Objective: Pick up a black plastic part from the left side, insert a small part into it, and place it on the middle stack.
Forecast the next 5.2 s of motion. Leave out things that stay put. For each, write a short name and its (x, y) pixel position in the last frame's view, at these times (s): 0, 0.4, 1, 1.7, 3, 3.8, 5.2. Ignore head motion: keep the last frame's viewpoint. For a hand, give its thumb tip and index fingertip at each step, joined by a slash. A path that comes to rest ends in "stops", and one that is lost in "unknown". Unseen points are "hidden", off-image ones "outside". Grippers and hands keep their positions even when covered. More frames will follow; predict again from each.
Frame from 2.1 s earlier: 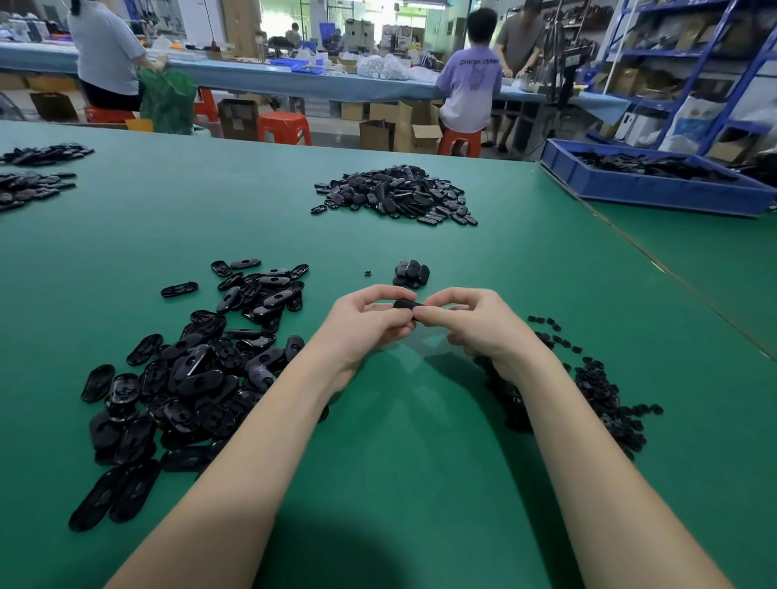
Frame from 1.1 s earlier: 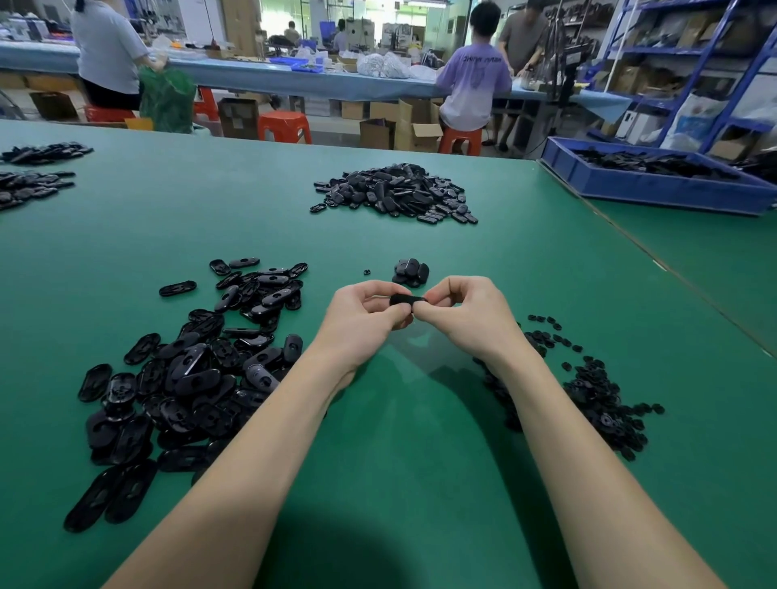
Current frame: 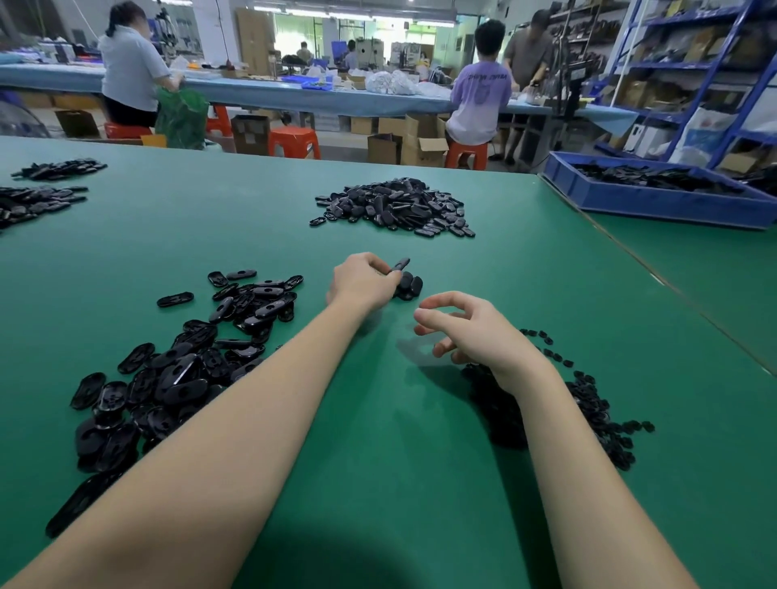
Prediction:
black oval plastic part: (401, 265) (397, 276) (381, 282) stops
black oval plastic part: hidden hidden hidden hidden (392, 314) (406, 332) (397, 310)
small black plastic insert: hidden hidden hidden hidden hidden (456, 328) (406, 311)
left hand: (400, 271)/(392, 273) (401, 276)/(386, 275) (395, 324)/(388, 313) (285, 301)/(289, 299) (392, 327)/(389, 311) (395, 338)/(403, 319) (401, 319)/(399, 299)
right hand: (415, 309)/(419, 308) (410, 317)/(412, 316) (394, 334)/(396, 334) (363, 349)/(363, 353) (408, 310)/(404, 306) (462, 326)/(454, 324) (407, 309)/(411, 310)

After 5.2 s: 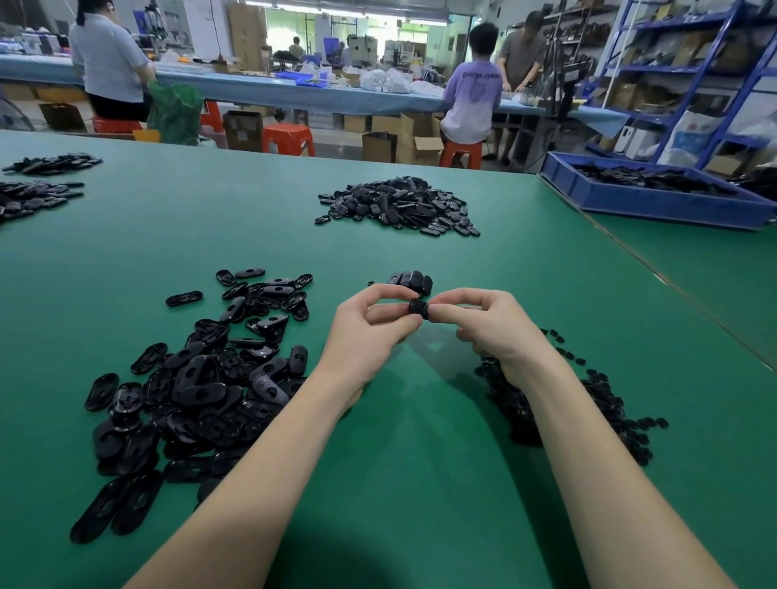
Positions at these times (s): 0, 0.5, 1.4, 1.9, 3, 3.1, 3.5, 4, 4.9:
black oval plastic part: (418, 308) (417, 308) (412, 320) (416, 310) (401, 279) (401, 279) (401, 279) hidden hidden
left hand: (420, 318)/(418, 298) (419, 321)/(417, 299) (412, 330)/(405, 316) (410, 322)/(413, 306) (426, 301)/(417, 299) (433, 310)/(428, 313) (412, 307)/(413, 324) (325, 267)/(341, 313) (353, 274)/(365, 303)
right hand: (425, 308)/(430, 309) (423, 309)/(429, 307) (418, 324)/(429, 324) (428, 307)/(433, 309) (433, 297)/(419, 328) (434, 291)/(419, 332) (401, 329)/(417, 355) (306, 382)/(313, 377) (375, 344)/(371, 345)

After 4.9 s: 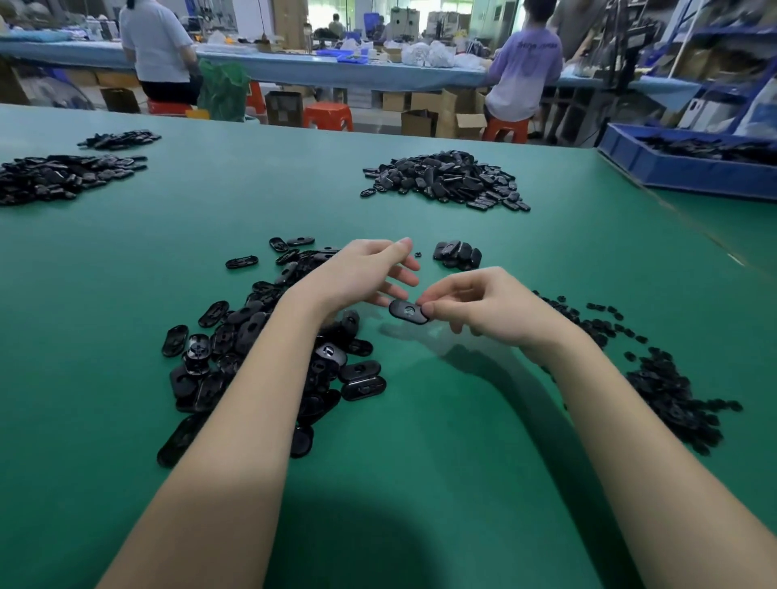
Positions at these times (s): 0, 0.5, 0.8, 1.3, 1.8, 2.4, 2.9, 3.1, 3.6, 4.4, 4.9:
black oval plastic part: (409, 312) (462, 299) (464, 299) (466, 294) (467, 287) (470, 286) (470, 289) (472, 284) (468, 290) (462, 279) (461, 248)
small black plastic insert: hidden hidden hidden (499, 288) (479, 285) (478, 286) hidden hidden hidden hidden hidden
left hand: (406, 239)/(416, 269) (446, 300)/(467, 293) (453, 303)/(467, 294) (445, 265)/(468, 285) (457, 304)/(473, 281) (463, 294)/(469, 281) (462, 293)/(467, 282) (462, 289)/(470, 278) (462, 296)/(465, 287) (457, 290)/(457, 276) (461, 248)/(449, 248)
right hand: (426, 308)/(423, 309) (504, 294)/(504, 303) (523, 334)/(523, 329) (499, 285)/(502, 286) (486, 284)/(484, 285) (480, 291)/(483, 290) (472, 288)/(482, 285) (473, 289)/(481, 286) (470, 293)/(479, 294) (470, 282)/(481, 282) (478, 296)/(484, 301)

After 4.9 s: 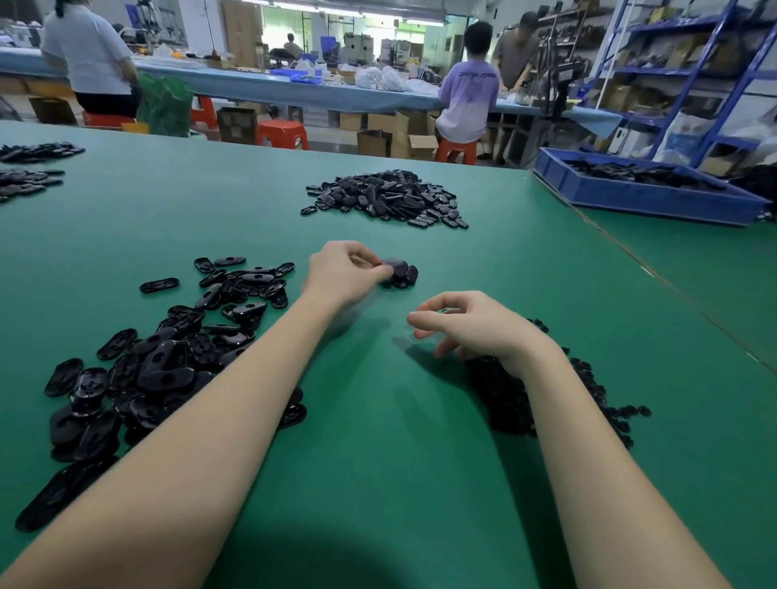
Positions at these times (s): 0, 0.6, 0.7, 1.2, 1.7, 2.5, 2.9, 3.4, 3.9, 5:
black oval plastic part: hidden hidden hidden hidden hidden (339, 327) (382, 315) (386, 317) (388, 324) (388, 314)
small black plastic insert: hidden hidden hidden hidden hidden hidden hidden hidden (443, 318) (399, 314)
left hand: (392, 266)/(381, 266) (401, 257)/(383, 255) (398, 265)/(384, 261) (343, 290)/(341, 296) (285, 328)/(285, 328) (338, 307)/(342, 304) (373, 325)/(381, 307) (386, 328)/(380, 310) (388, 334)/(382, 319) (384, 326)/(387, 308)
right hand: (406, 314)/(414, 319) (412, 317)/(415, 324) (410, 318)/(415, 324) (377, 324)/(376, 328) (341, 341)/(341, 348) (350, 329)/(355, 324) (395, 310)/(388, 311) (463, 311)/(452, 304) (449, 312)/(440, 316) (398, 315)/(402, 315)

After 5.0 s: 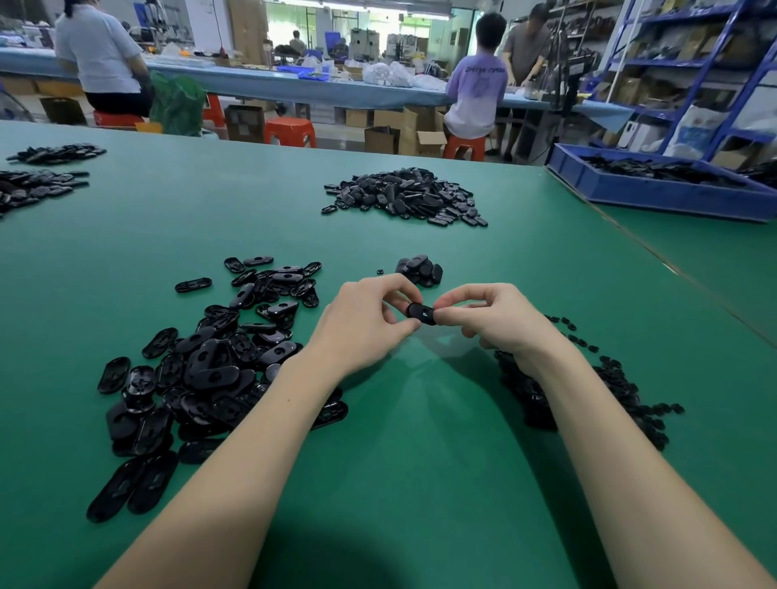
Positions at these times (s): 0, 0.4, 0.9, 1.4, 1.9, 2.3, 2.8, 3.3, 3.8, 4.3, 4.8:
black oval plastic part: (421, 313) (422, 314) (422, 316) (422, 309) (417, 299) (419, 302) (418, 306) (423, 308) (404, 265) stops
left hand: (417, 325)/(421, 308) (420, 323)/(425, 306) (421, 326)/(426, 309) (421, 317)/(426, 303) (415, 308)/(418, 298) (414, 312)/(422, 299) (419, 315)/(419, 305) (421, 319)/(427, 306) (404, 261)/(388, 268) (402, 260)/(396, 267) (322, 273)/(328, 270)
right hand: (431, 314)/(435, 314) (426, 316)/(436, 309) (426, 316)/(437, 311) (426, 306)/(437, 305) (421, 302)/(431, 307) (427, 309)/(430, 308) (424, 312)/(434, 312) (431, 306)/(438, 300) (459, 265)/(441, 301) (462, 269)/(438, 304) (418, 298)/(412, 324)

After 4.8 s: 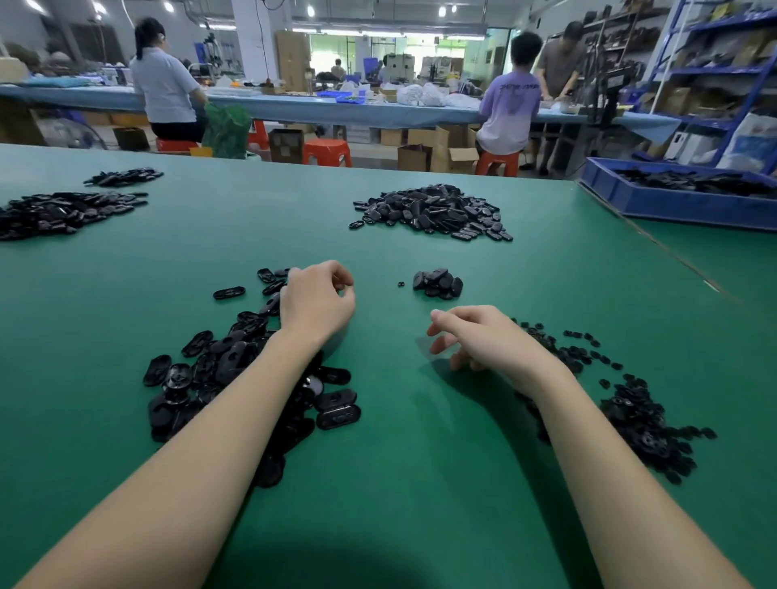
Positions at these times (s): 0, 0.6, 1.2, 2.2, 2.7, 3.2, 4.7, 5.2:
black oval plastic part: hidden hidden (369, 278) (455, 327) (454, 317) (440, 305) (441, 301) (441, 310)
small black plastic insert: hidden hidden hidden hidden (506, 331) (465, 302) (448, 302) hidden
left hand: (344, 284)/(350, 281) (325, 299)/(327, 297) (365, 274)/(363, 277) (454, 327)/(460, 313) (446, 318)/(442, 301) (436, 313)/(429, 297) (443, 315)/(436, 294) (437, 316)/(434, 302)
right hand: (433, 308)/(427, 334) (392, 336)/(398, 350) (402, 332)/(404, 346) (473, 313)/(470, 330) (507, 334)/(507, 333) (465, 305)/(465, 302) (449, 305)/(451, 303) (441, 310)/(456, 309)

